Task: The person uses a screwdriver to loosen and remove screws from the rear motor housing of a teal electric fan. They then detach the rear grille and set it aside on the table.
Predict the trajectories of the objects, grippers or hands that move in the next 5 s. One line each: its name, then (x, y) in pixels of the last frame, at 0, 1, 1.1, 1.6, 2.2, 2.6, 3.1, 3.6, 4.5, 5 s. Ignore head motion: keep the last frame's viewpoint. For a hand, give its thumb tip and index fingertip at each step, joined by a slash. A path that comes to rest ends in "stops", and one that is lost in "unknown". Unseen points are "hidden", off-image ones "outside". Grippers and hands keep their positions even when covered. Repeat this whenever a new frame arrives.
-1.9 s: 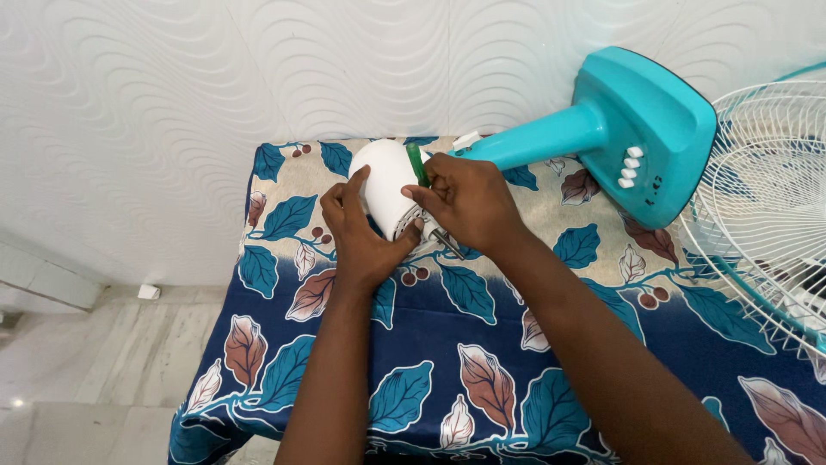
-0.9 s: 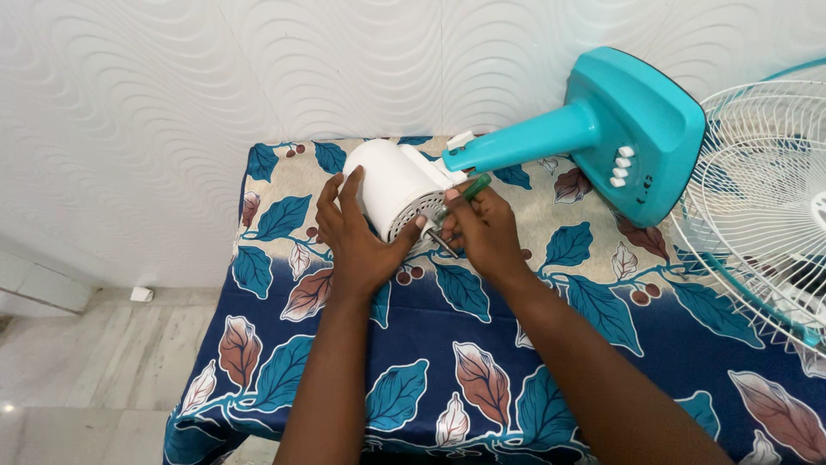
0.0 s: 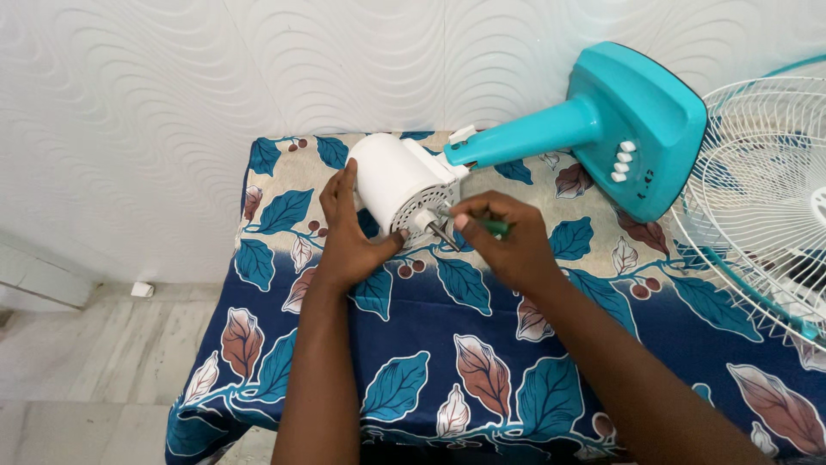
green-handled screwdriver: (483, 223) (446, 263) (446, 263) (441, 263) (437, 261) (438, 264) (436, 261) (433, 258) (440, 261) (440, 264)
left hand: (405, 238)/(348, 161) (409, 217)/(351, 165) stops
right hand: (459, 222)/(454, 213) (430, 265)/(447, 257) (430, 263)/(447, 256) (424, 264)/(455, 279) (425, 269)/(449, 277) (426, 269)/(444, 265) (428, 270)/(442, 260) (431, 260)/(450, 274) (429, 262)/(452, 271) (432, 268)/(444, 257)

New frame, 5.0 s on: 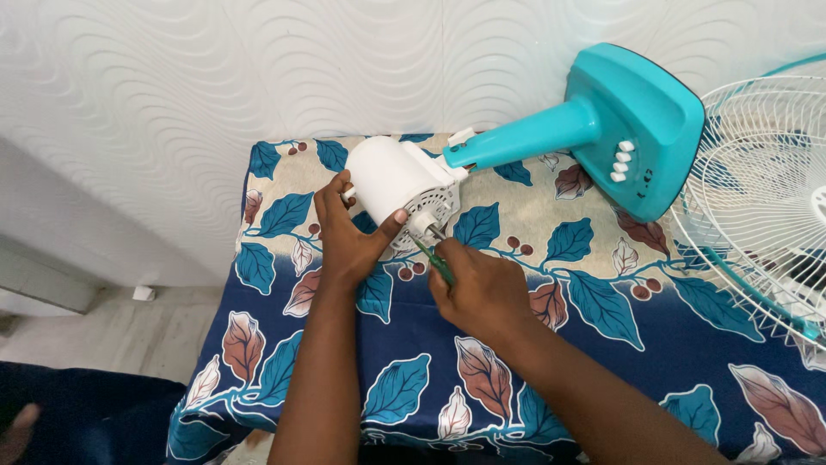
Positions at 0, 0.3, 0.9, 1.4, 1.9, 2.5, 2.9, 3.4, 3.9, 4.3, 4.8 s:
green-handled screwdriver: (438, 264) (436, 264) (438, 263) (435, 265) (438, 265) (444, 266) (442, 264) (456, 258) (463, 254) stops
left hand: (405, 215)/(345, 173) (405, 216)/(343, 174) (405, 217)/(343, 175) (405, 216)/(343, 175) (405, 218)/(343, 176) (396, 245)/(383, 215) (407, 248)/(410, 233) stops
right hand: (430, 268)/(442, 257) (425, 273)/(439, 256) (423, 263)/(441, 263) (425, 270)/(429, 250) (423, 272)/(434, 249) (425, 263)/(445, 257) (432, 272)/(442, 249) (445, 263)/(457, 252) (452, 255)/(464, 247) stops

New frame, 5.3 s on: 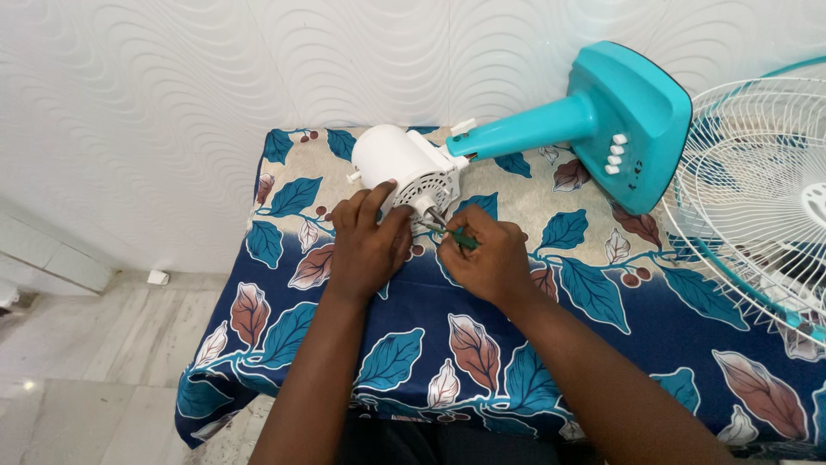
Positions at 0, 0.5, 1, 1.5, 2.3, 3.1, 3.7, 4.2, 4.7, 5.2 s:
green-handled screwdriver: (457, 236) (457, 236) (457, 236) (458, 235) (477, 222) (483, 215) (469, 221) (467, 222) stops
left hand: (406, 228)/(407, 212) (404, 228)/(407, 212) (408, 227)/(407, 214) (407, 228)/(407, 213) (416, 239)/(407, 223) (399, 206)/(378, 193) (388, 201)/(370, 199) (389, 198)/(375, 226) (399, 196)/(380, 226) (384, 184)/(376, 214)
right hand: (447, 237)/(456, 230) (446, 238)/(456, 229) (446, 237)/(456, 229) (447, 235)/(457, 229) (464, 219)/(467, 215) (471, 211)/(471, 210) (457, 218)/(452, 215) (454, 218)/(451, 215) (446, 226)/(443, 215) (450, 217)/(445, 214)

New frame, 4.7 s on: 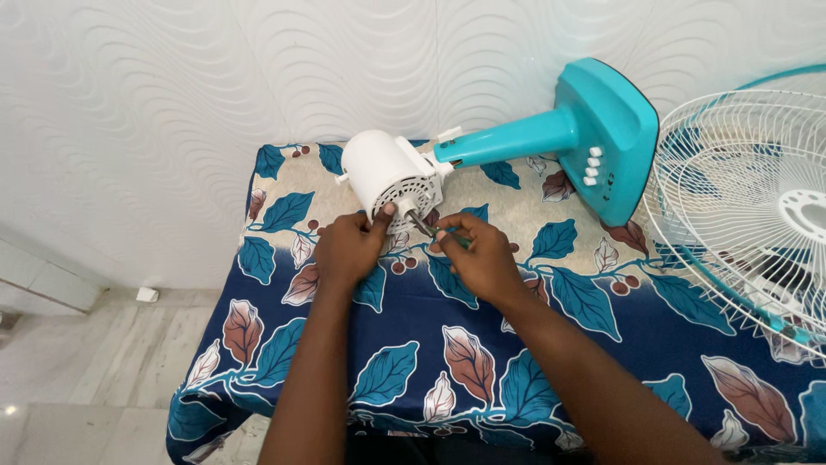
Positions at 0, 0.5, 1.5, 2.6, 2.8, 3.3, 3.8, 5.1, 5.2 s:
green-handled screwdriver: (453, 236) (456, 235) (445, 236) (442, 232) (439, 227) (442, 230) (438, 229) stops
left hand: (394, 208)/(375, 238) (379, 197)/(371, 226) (383, 199)/(375, 229) (387, 201)/(375, 235) stops
right hand: (440, 237)/(437, 226) (444, 229)/(439, 225) (433, 238)/(441, 236) (434, 238)/(441, 202) (439, 232)/(446, 205) (434, 236)/(443, 205) (434, 236)/(437, 202) (434, 239)/(432, 208) (435, 240)/(431, 209)

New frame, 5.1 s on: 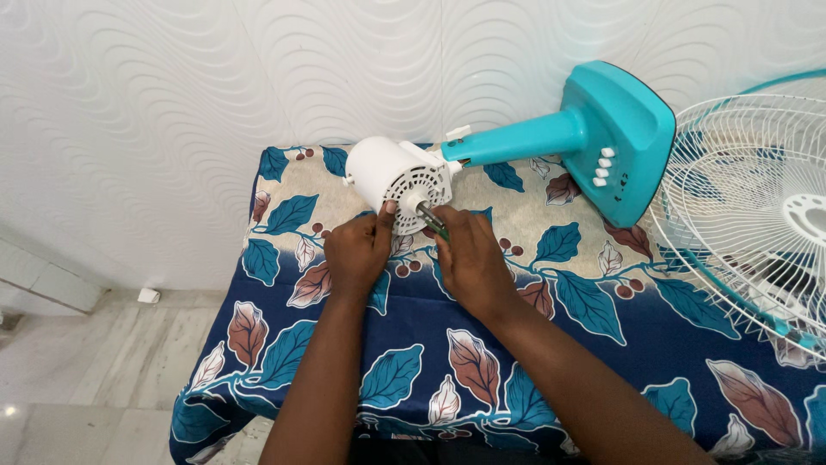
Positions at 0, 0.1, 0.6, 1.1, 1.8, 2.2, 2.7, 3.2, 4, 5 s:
right hand: (438, 240)/(437, 209) (439, 240)/(435, 210) (440, 234)/(444, 202) (438, 239)/(449, 197) (440, 240)/(444, 209) (440, 244)/(447, 204) (439, 245)/(433, 208) (440, 247)/(439, 209) (443, 240)/(455, 208) (438, 242)/(440, 213)

